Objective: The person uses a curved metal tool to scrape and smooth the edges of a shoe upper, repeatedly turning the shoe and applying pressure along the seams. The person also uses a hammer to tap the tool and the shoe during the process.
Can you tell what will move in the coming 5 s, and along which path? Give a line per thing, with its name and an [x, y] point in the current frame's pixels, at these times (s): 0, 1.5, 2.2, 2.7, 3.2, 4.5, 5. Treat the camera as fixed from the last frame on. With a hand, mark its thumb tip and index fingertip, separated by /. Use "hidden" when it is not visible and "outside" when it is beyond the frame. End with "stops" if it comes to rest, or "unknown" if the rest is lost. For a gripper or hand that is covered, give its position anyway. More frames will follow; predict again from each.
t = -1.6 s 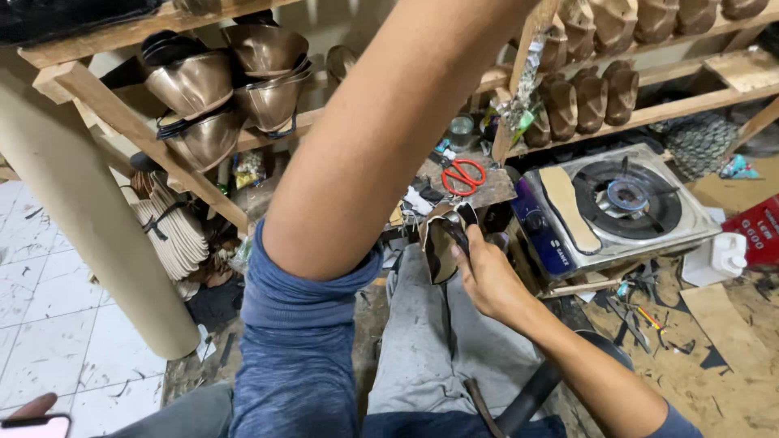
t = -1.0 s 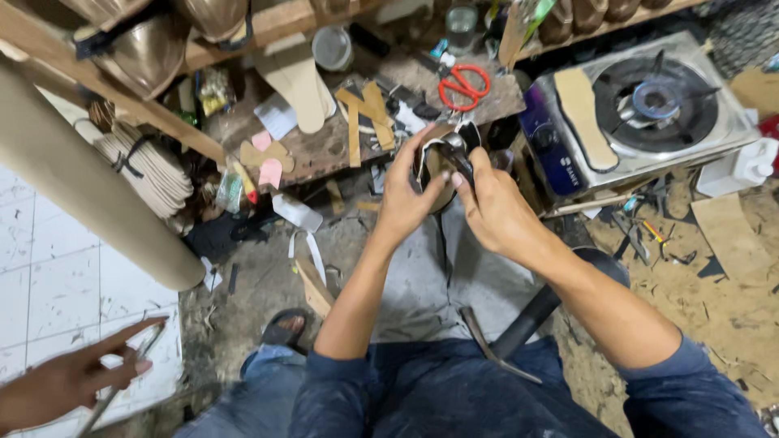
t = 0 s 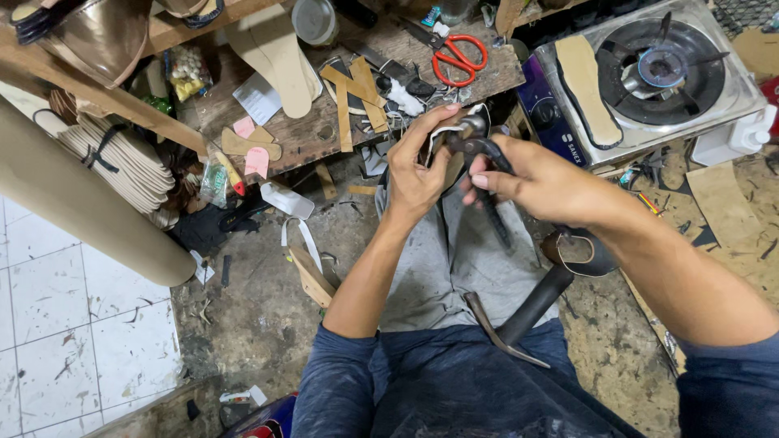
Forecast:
bronze shoe upper on a last: [450, 148] [444, 142] [449, 150] [451, 153] [447, 147] [442, 152] [448, 221]
metal lasting pincers: [484, 164] [498, 230] [490, 177] [478, 163] [461, 155] [461, 186] [471, 331]
left hand: [446, 146]/[451, 108] [436, 129]/[431, 98] [447, 143]/[444, 113] [447, 156]/[452, 120] [440, 146]/[445, 111] [428, 136]/[433, 89] [437, 169]/[412, 126]
right hand: [477, 180]/[475, 176] [540, 230]/[484, 263] [486, 204]/[483, 187] [470, 182]/[489, 165] [458, 166]/[473, 162] [460, 208]/[468, 194] [539, 348]/[527, 304]

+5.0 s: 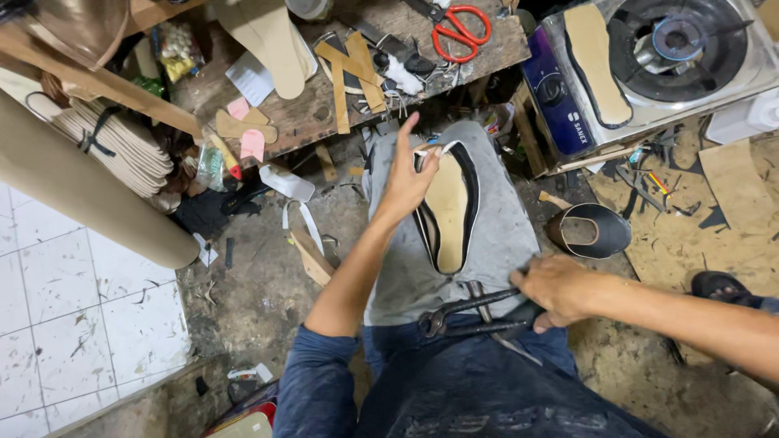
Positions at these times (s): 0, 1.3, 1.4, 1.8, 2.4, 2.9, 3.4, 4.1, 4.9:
bronze shoe upper on a last: [448, 204] [455, 217] [456, 219] [457, 219] [458, 221] [460, 216] [458, 221] [458, 217] [454, 222]
black-handled cobbler's hammer: [517, 321] [481, 169] [480, 172] [483, 169] [477, 175] [533, 169] [467, 170] [479, 163] [505, 293]
left hand: [437, 151]/[411, 106] [452, 191]/[449, 142] [456, 187]/[455, 149] [452, 187]/[455, 152] [456, 181]/[455, 150] [461, 179]/[458, 150] [459, 177]/[454, 149] [460, 176]/[451, 151] [451, 188]/[445, 166]
right hand: [538, 331]/[527, 287] [474, 189]/[472, 155] [480, 190]/[483, 168] [482, 198]/[485, 174] [479, 195]/[481, 169] [500, 190]/[504, 169] [479, 183]/[484, 159] [479, 186]/[483, 178] [521, 294]/[517, 263]

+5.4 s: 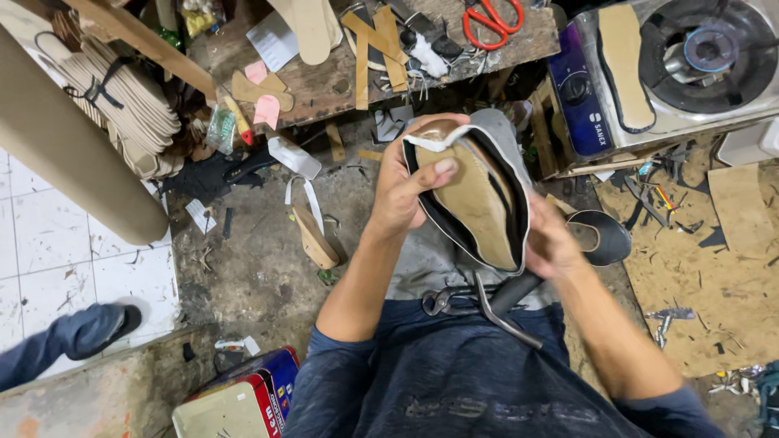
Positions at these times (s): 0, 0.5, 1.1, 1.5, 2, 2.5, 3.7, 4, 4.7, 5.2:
bronze shoe upper on a last: [471, 197] [459, 133] [426, 112] [428, 111] [473, 240] [476, 260] [450, 122] [453, 140] [441, 144] [442, 149]
metal lasting pincers: [460, 301] [460, 301] [460, 301] [460, 301] [460, 301] [460, 301] [460, 301] [459, 299] [492, 182] [491, 160]
left hand: [453, 161]/[462, 119] [456, 169]/[442, 132] [401, 88]/[416, 80] [402, 87]/[419, 83] [459, 259]/[445, 211] [436, 233]/[440, 236] [485, 143]/[463, 139] [482, 148]/[467, 127] [465, 149]/[467, 114] [463, 158]/[471, 124]
right hand: [527, 213]/[507, 188] [484, 232]/[505, 186] [511, 216]/[508, 192] [511, 217]/[504, 199] [520, 216]/[508, 203] [521, 230]/[529, 234] [491, 296]/[503, 288] [458, 308]/[457, 286] [481, 201]/[478, 191] [485, 186]/[499, 176]

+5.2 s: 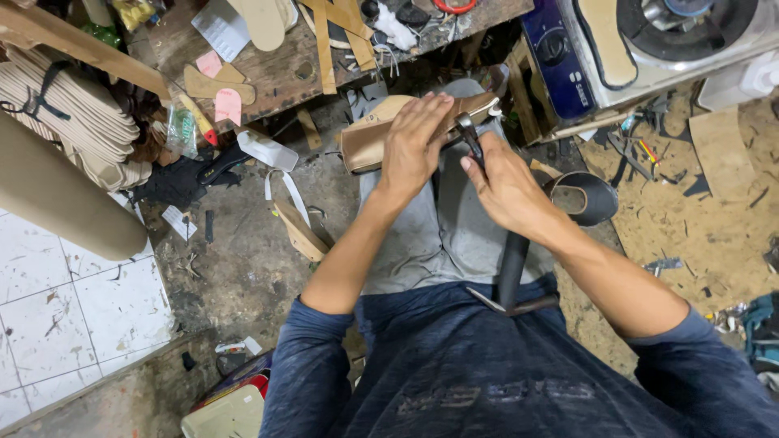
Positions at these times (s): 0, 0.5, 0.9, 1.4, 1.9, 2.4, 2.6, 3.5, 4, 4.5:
bronze shoe upper on a last: [420, 128] [424, 120] [419, 121] [421, 118] [445, 77] [426, 109] [431, 107] [442, 106] stops
metal lasting pincers: [472, 144] [468, 124] [484, 127] [470, 105] [506, 114] [443, 172] [438, 174] [423, 152] [435, 163] [453, 184]
left hand: [443, 135]/[447, 98] [446, 124]/[452, 85] [459, 99]/[457, 81] [455, 126]/[463, 77] [459, 78]/[442, 24] [390, 142]/[375, 117] [396, 150]/[388, 122] [388, 138]/[385, 107] [402, 128]/[398, 105] [401, 150]/[392, 103]
right hand: [468, 163]/[482, 151] [461, 149]/[474, 140] [474, 151]/[486, 142] [466, 121]/[472, 116] [504, 111]/[491, 109] [442, 178]/[444, 171] [438, 186]/[435, 174] [423, 171]/[437, 161] [444, 174]/[449, 156] [437, 178]/[436, 161]

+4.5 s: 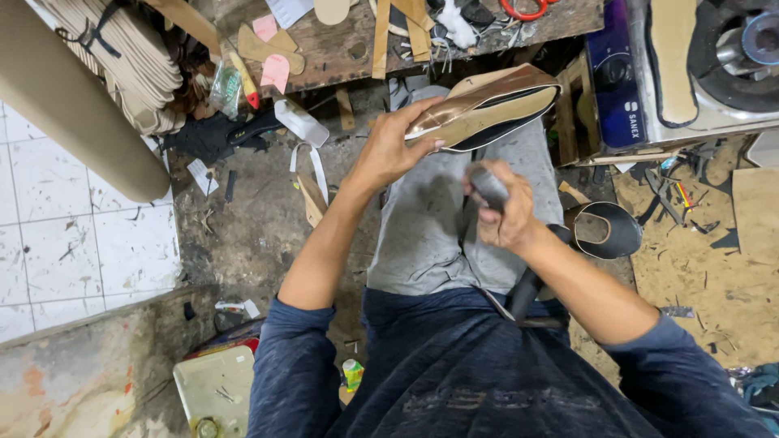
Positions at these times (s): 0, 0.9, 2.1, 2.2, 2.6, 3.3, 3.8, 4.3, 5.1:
bronze shoe upper on a last: [487, 109] [467, 143] [730, 89] [775, 85] outside [516, 165] [396, 132] [414, 146] [458, 119]
metal lasting pincers: [487, 191] [447, 262] [464, 284] [462, 288] [445, 285] [445, 285] [445, 285] [445, 285] [436, 286]
black-handled cobbler's hammer: [526, 292] [526, 292] [526, 292] [526, 292] [526, 292] [526, 292] [528, 284] [538, 21] [498, 7]
left hand: [438, 147]/[439, 98] [403, 150]/[394, 126] [457, 286]/[466, 273] [457, 288]/[464, 276] [457, 249]/[467, 231] [472, 121]/[488, 94] [392, 112]/[371, 85] [415, 136]/[397, 111] [472, 112]/[448, 59]
right hand: [471, 182]/[473, 165] [524, 157]/[518, 144] [750, 113]/[765, 82] outside outside [585, 181]/[537, 173] [542, 271]/[511, 269] [522, 52]/[543, 36] [438, 288]/[443, 272]

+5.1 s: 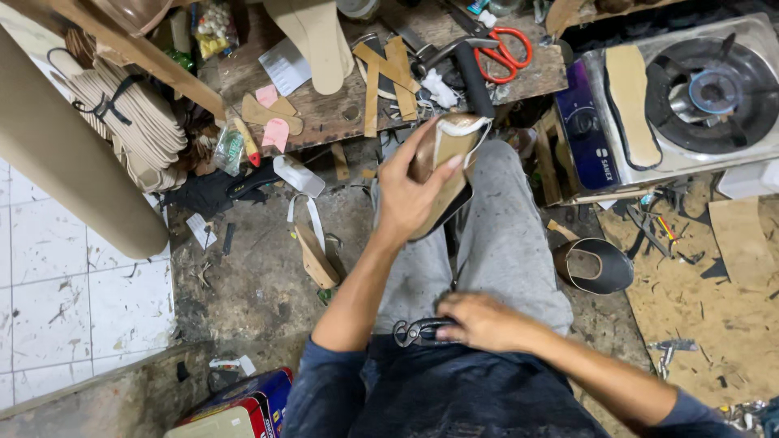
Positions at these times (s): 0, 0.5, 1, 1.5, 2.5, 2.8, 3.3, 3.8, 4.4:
bronze shoe upper on a last: [446, 170] [484, 162] [473, 170] [470, 172] [475, 168] [479, 171] [481, 169] [478, 170] [478, 160]
metal lasting pincers: [436, 331] [492, 231] [550, 140] [546, 136] [574, 146] [540, 198] [548, 193] [539, 187] [522, 167]
left hand: [458, 163]/[433, 119] [499, 143]/[498, 97] [495, 151]/[505, 116] [500, 156]/[507, 125] [493, 151]/[500, 119] [497, 163]/[505, 130] [501, 176]/[506, 129] [502, 172]/[518, 126] [497, 157]/[510, 109]
right hand: [438, 332]/[442, 316] [511, 240]/[505, 227] [516, 152]/[540, 146] [520, 148]/[536, 142] [539, 163]/[560, 164] [540, 217]/[525, 212] [533, 179]/[533, 200] [522, 193]/[526, 193] [506, 172]/[517, 168]

